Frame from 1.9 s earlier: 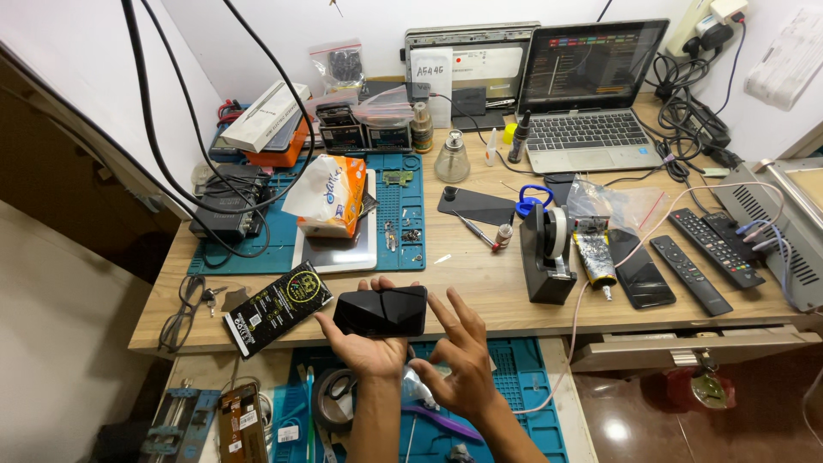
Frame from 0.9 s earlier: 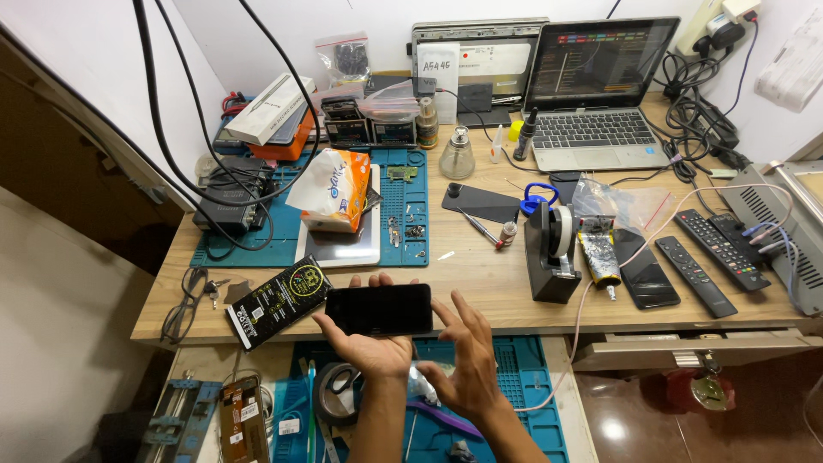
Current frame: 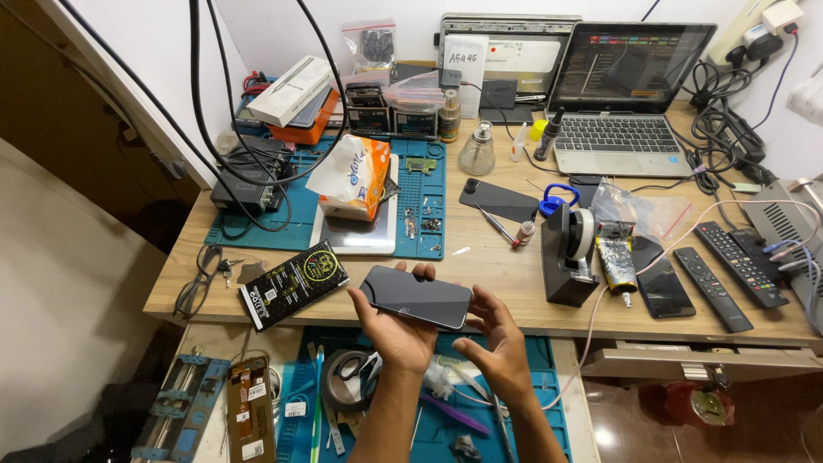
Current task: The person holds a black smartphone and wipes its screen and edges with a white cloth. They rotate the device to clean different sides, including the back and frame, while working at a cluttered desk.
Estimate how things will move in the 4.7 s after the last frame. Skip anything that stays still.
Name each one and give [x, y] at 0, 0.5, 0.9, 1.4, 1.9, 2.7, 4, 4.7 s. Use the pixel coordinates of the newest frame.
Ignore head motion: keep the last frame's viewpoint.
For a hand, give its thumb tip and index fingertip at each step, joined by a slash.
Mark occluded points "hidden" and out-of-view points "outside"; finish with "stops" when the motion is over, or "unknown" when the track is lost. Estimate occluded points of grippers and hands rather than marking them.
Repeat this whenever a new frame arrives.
left hand: [348, 289]/[403, 267] [358, 285]/[411, 268] [356, 285]/[409, 268] [356, 290]/[414, 262] [386, 279]/[428, 261] [386, 275]/[431, 261] [385, 277]/[434, 266] [392, 274]/[439, 269]
right hand: [455, 339]/[474, 288] [457, 339]/[471, 294] [455, 341]/[472, 296] [430, 363]/[469, 310] [432, 365]/[465, 326] [444, 351]/[468, 327] stops

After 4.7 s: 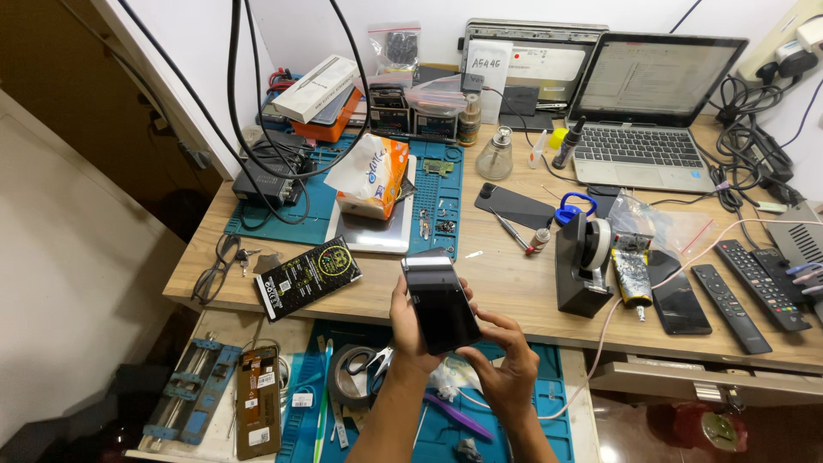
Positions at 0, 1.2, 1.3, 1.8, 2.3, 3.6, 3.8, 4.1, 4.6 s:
black smartphone: [440, 301] [438, 295] [437, 294] [439, 301] [460, 306] stops
left hand: [406, 272]/[453, 270] [403, 267]/[443, 269] [399, 272]/[432, 268] [465, 333]/[443, 279] [486, 358]/[471, 277] [483, 355]/[465, 277] stops
right hand: [457, 350]/[481, 331] [470, 345]/[461, 317] [470, 344]/[463, 318] [466, 349]/[455, 332] [471, 340]/[488, 327] [468, 346]/[487, 324] stops

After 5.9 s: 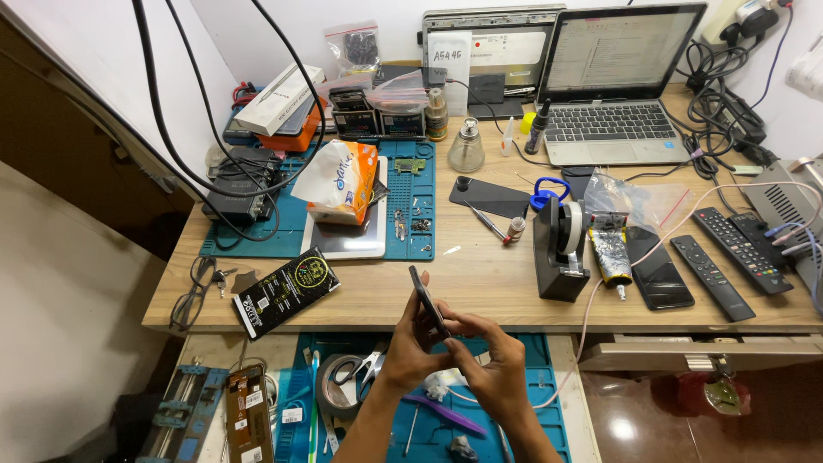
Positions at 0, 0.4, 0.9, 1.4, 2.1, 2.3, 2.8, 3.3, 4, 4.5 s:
left hand: [463, 355]/[427, 276] [464, 358]/[428, 277] [469, 360]/[429, 277] [472, 355]/[449, 296] [472, 342]/[418, 272] [471, 339]/[412, 270] [472, 337]/[406, 272] [466, 336]/[425, 275] [462, 350]/[427, 281] [452, 356]/[425, 279]
right hand: [447, 341]/[452, 316] [449, 343]/[459, 306] [460, 339]/[469, 294] [461, 333]/[474, 307] [466, 330]/[477, 301] [465, 330]/[478, 299] [471, 321]/[485, 289] [455, 335]/[472, 285] [448, 342]/[484, 282] [440, 354]/[489, 294]

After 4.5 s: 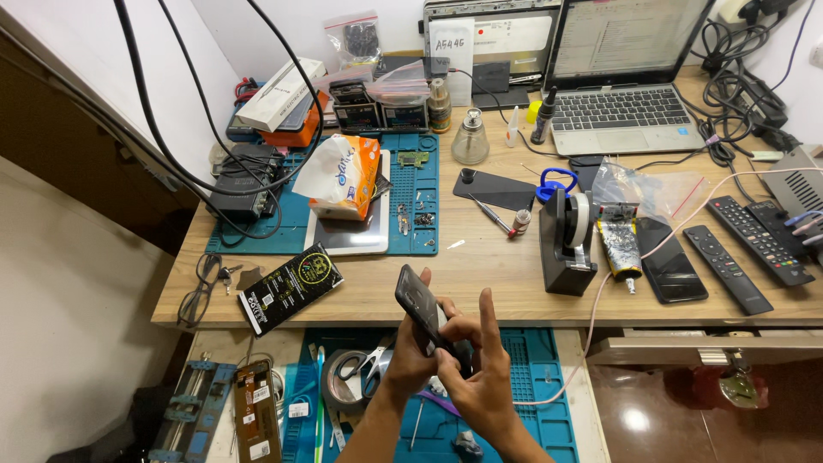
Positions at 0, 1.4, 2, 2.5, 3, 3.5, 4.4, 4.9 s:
left hand: [453, 353]/[426, 274] [455, 357]/[423, 276] [449, 357]/[413, 273] [463, 354]/[414, 274] [465, 362]/[418, 275] [460, 352]/[414, 276] [468, 359]/[417, 277] [473, 345]/[427, 276]
right hand: [441, 351]/[490, 290] [441, 355]/[498, 297] [445, 352]/[473, 294] [447, 345]/[445, 344] [467, 332]/[457, 337] [446, 348]/[456, 336] [453, 346]/[447, 340] [464, 331]/[460, 339]

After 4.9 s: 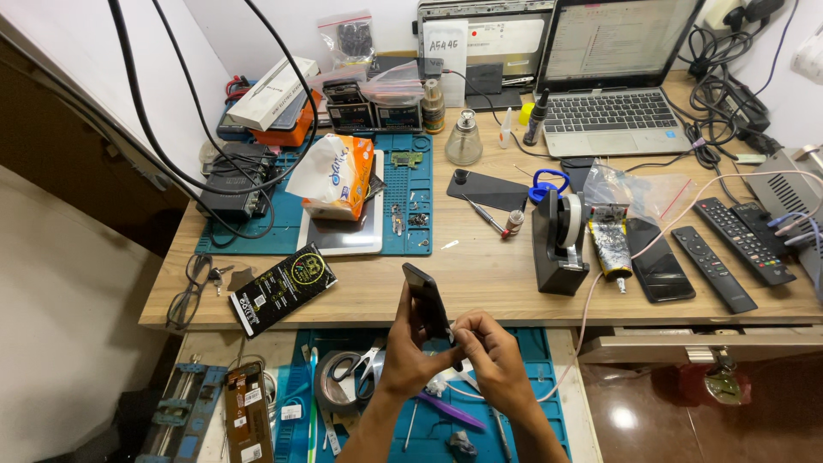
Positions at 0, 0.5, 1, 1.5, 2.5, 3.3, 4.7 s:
black smartphone: [430, 311] [428, 309] [418, 321] [392, 309] [444, 267] [455, 258] [443, 268]
left hand: [469, 345]/[422, 277] [458, 337]/[403, 275] [362, 300]/[421, 279] [354, 289]/[390, 265] [408, 243]/[454, 229] [421, 234]/[469, 222] [394, 278]/[427, 235]
right hand: [459, 332]/[456, 340] [474, 314]/[464, 314] [469, 313]/[456, 312] [451, 331]/[437, 317] [478, 314]/[480, 298] [485, 306]/[485, 292] [466, 311]/[503, 271]

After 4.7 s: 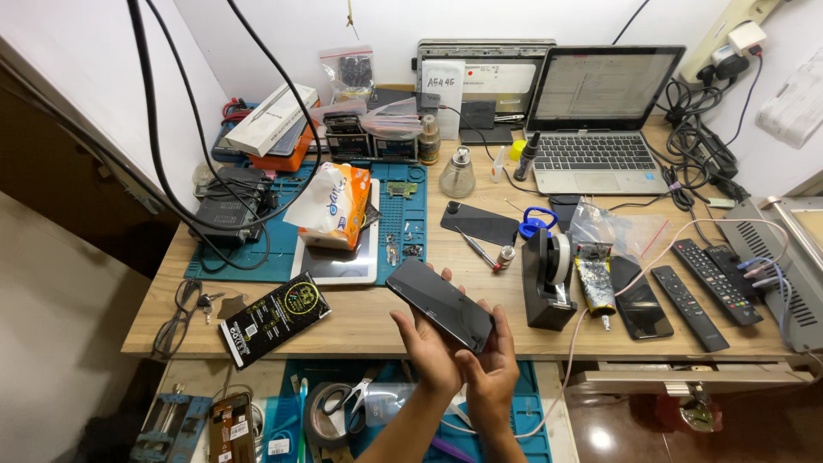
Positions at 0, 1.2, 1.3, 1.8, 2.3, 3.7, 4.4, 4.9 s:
black smartphone: [440, 305] [451, 339] [448, 339] [447, 336] [450, 333] [444, 323] [445, 279] [446, 280]
left hand: [392, 315]/[424, 270] [384, 333]/[442, 321] [382, 334]/[439, 324] [448, 349]/[437, 308] [459, 338]/[444, 298] [430, 334]/[436, 280] [434, 280]/[448, 245] [433, 281]/[445, 244]
right hand: [462, 349]/[497, 308] [479, 346]/[481, 317] [475, 348]/[477, 318] [468, 348]/[469, 323] [455, 362]/[481, 327] [447, 361]/[468, 331] [444, 311]/[463, 275] [447, 308]/[479, 265]

